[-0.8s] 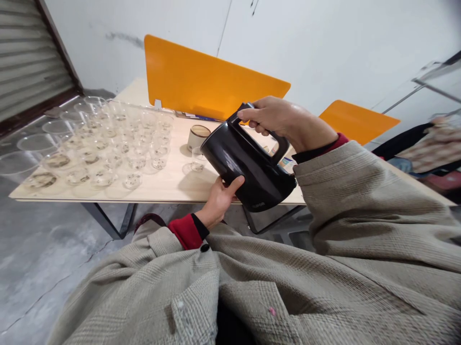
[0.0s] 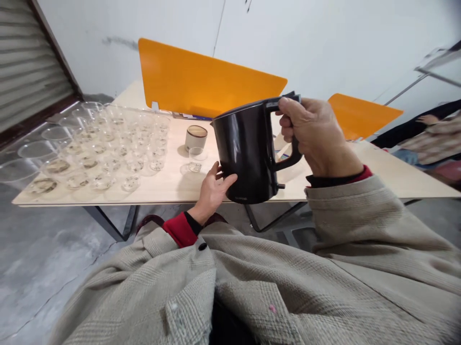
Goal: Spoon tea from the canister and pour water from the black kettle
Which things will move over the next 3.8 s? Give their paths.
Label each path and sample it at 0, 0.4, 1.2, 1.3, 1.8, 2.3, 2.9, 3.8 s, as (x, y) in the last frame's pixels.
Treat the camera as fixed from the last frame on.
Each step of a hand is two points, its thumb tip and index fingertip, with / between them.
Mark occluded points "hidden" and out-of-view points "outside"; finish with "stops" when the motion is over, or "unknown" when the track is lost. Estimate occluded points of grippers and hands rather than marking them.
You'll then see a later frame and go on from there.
black electric kettle: (246, 153) (237, 134) (231, 121) (231, 120) (232, 120) (235, 118) stops
left hand: (237, 174)/(226, 164) (184, 172)/(180, 163) (182, 175)/(179, 167) (182, 175)/(179, 167) (182, 175)/(179, 167) (186, 170)/(177, 156) (188, 175)/(183, 155) (184, 176)/(187, 161)
right hand: (276, 105)/(281, 115) (254, 108)/(259, 120) (257, 103)/(255, 108) (257, 102)/(255, 106) (259, 102)/(265, 98) (205, 161)/(211, 151) (194, 171)/(200, 151) (208, 170)/(215, 157)

